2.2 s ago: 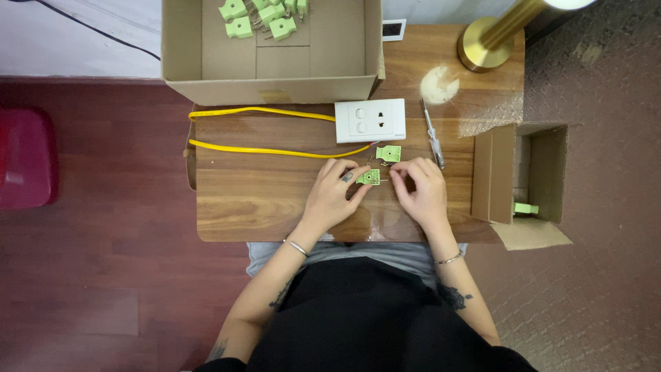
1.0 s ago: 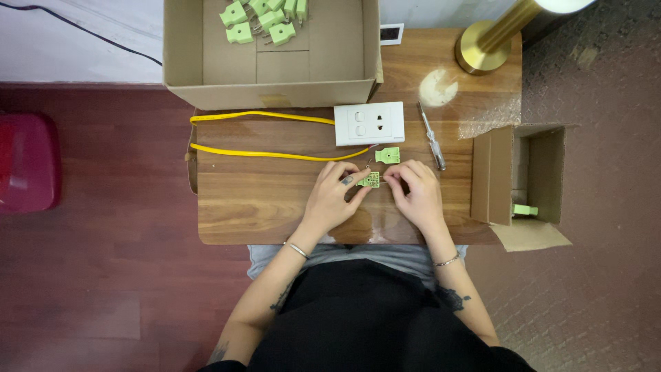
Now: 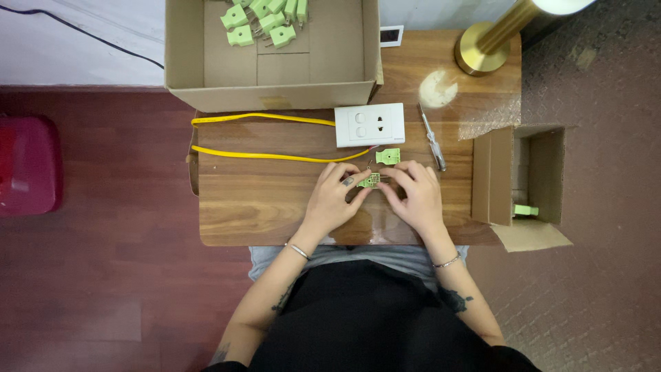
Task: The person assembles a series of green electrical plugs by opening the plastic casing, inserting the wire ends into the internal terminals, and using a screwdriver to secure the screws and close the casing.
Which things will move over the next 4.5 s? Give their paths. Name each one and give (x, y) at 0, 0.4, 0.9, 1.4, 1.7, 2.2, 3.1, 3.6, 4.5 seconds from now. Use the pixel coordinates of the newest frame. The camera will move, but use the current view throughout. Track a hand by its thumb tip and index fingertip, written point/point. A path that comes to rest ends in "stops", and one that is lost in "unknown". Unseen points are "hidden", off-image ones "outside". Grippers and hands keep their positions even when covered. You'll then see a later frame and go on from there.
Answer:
green plug cover: (388, 156) (386, 157) (391, 160) (390, 163) (389, 162) (381, 172) (368, 180) (368, 179) (373, 177)
right hand: (380, 184)/(380, 173) (391, 168)/(387, 158) (395, 167)/(392, 158) (396, 165)/(394, 152) (391, 170)/(397, 152) (381, 181)/(385, 163) (371, 188)/(373, 172) (370, 187)/(372, 174) (381, 186)/(381, 177)

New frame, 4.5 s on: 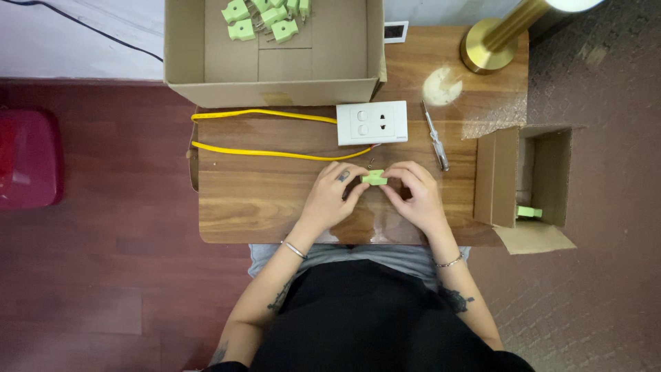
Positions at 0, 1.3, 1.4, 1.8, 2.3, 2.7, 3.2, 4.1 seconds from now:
left hand: (367, 185)/(368, 176) (356, 172)/(355, 169) (357, 171)/(355, 169) (354, 172)/(352, 170) (370, 184)/(370, 180) (372, 182)/(370, 179) (371, 189)/(370, 183) (366, 189)/(374, 179)

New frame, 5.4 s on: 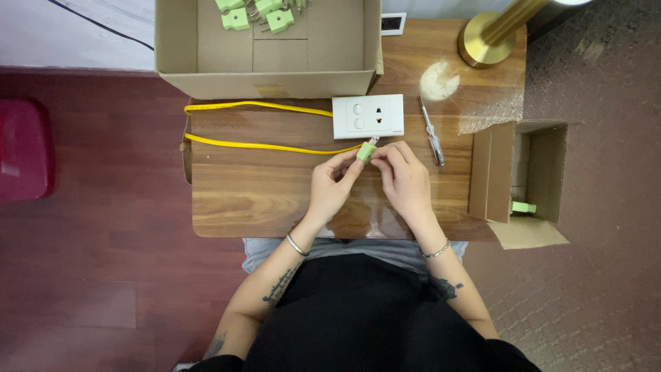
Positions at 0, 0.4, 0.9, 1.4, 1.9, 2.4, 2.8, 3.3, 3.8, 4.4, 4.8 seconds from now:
clear-handled screwdriver: (432, 133) (432, 133) (432, 133) (432, 135) (415, 179) (397, 181) (396, 180) (397, 178) (398, 178) (399, 173) (400, 171)
right hand: (373, 159)/(374, 160) (370, 158)/(376, 158) (393, 150)/(399, 148) (431, 148)/(443, 147) (421, 192)/(426, 185) (406, 194)/(405, 188) (407, 198)/(406, 189) (394, 191)/(403, 178) (403, 185)/(412, 170) (407, 185)/(414, 175) (402, 184)/(410, 166)

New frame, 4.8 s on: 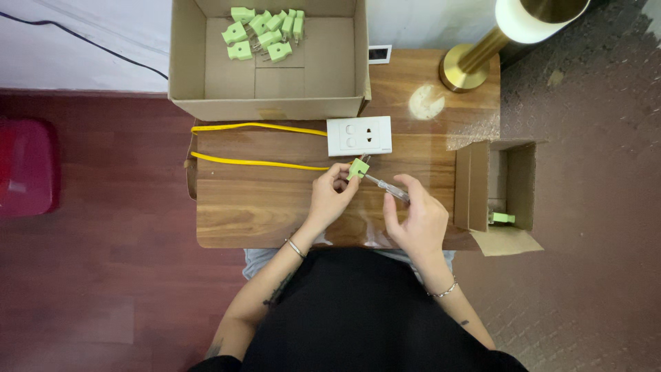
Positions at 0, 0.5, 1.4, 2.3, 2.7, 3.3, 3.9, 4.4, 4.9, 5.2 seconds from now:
clear-handled screwdriver: (384, 185) (384, 185) (382, 184) (383, 184) (381, 185) (381, 185) (377, 186) (383, 184) (420, 162) (407, 154)
right hand: (389, 197)/(395, 180) (391, 192)/(394, 181) (383, 194)/(389, 182) (388, 193)/(390, 186) (387, 194)/(391, 194) (386, 197)/(389, 190) (380, 192)/(390, 198) (386, 191)/(402, 200) (422, 173)/(431, 172) (406, 168)/(415, 166)

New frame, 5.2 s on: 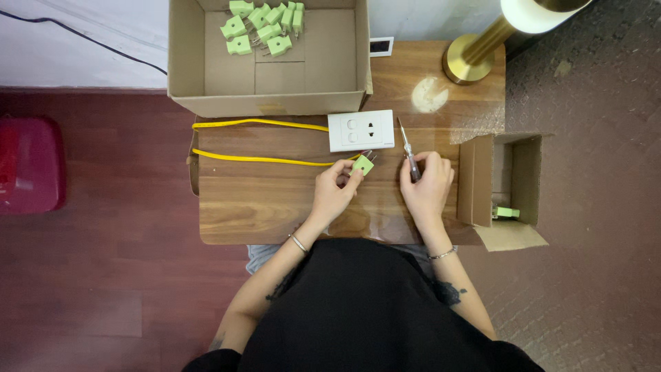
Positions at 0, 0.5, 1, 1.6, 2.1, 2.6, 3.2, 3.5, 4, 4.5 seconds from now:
green plug body with metal prongs: (362, 165) (405, 178) (529, 214) hidden hidden (506, 201) stops
green plug cover: (362, 165) (405, 178) hidden hidden hidden hidden hidden hidden hidden hidden
green two-prong plug: (299, 19) (299, 19) (299, 19) (299, 19) (299, 19) (299, 19) (314, 29) (323, 35) (341, 47) (356, 190)
left hand: (359, 173)/(360, 167) (403, 189)/(402, 172) (511, 218)/(519, 213) (506, 204)/(510, 203) (504, 200)/(511, 200) (341, 52)/(341, 61) (295, 23)/(298, 16) (292, 24)/(300, 13) (330, 60)/(327, 37) (357, 199)/(356, 178)
right hand: (408, 163)/(417, 162) (408, 159)/(420, 146) (424, 155)/(428, 146) (427, 154)/(430, 145) (426, 155)/(428, 144) (431, 155)/(428, 148) (431, 156)/(425, 153) (430, 156)/(424, 154) (430, 156)/(423, 153) (423, 155)/(419, 151)

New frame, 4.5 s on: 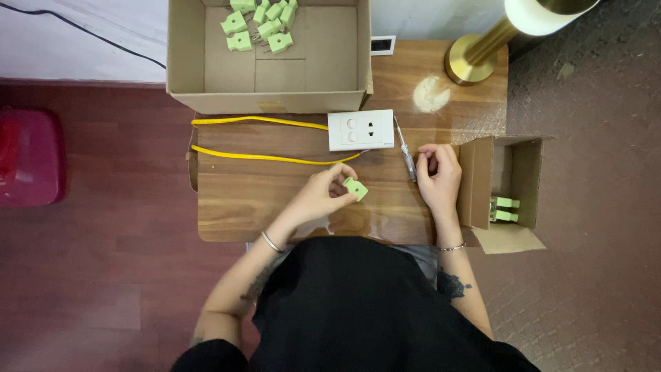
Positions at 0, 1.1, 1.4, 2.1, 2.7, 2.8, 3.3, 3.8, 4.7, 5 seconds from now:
clear-handled screwdriver: (405, 151) (405, 150) (412, 150) (391, 163) (384, 165) (382, 166) (376, 175) (377, 169) (372, 169) (376, 178)
green two-prong plug: (355, 189) (366, 175) (367, 174) (367, 174) (366, 172) stops
left hand: (356, 198)/(355, 177) (367, 184)/(362, 169) stops
right hand: (423, 155)/(420, 151) (402, 164)/(416, 164) (413, 162)/(422, 161) (384, 162)/(396, 158) (372, 166)/(382, 158) (372, 168)/(378, 162) (384, 178)/(364, 175) (370, 172)/(373, 165) (374, 170)/(359, 165) (360, 191)/(368, 168)

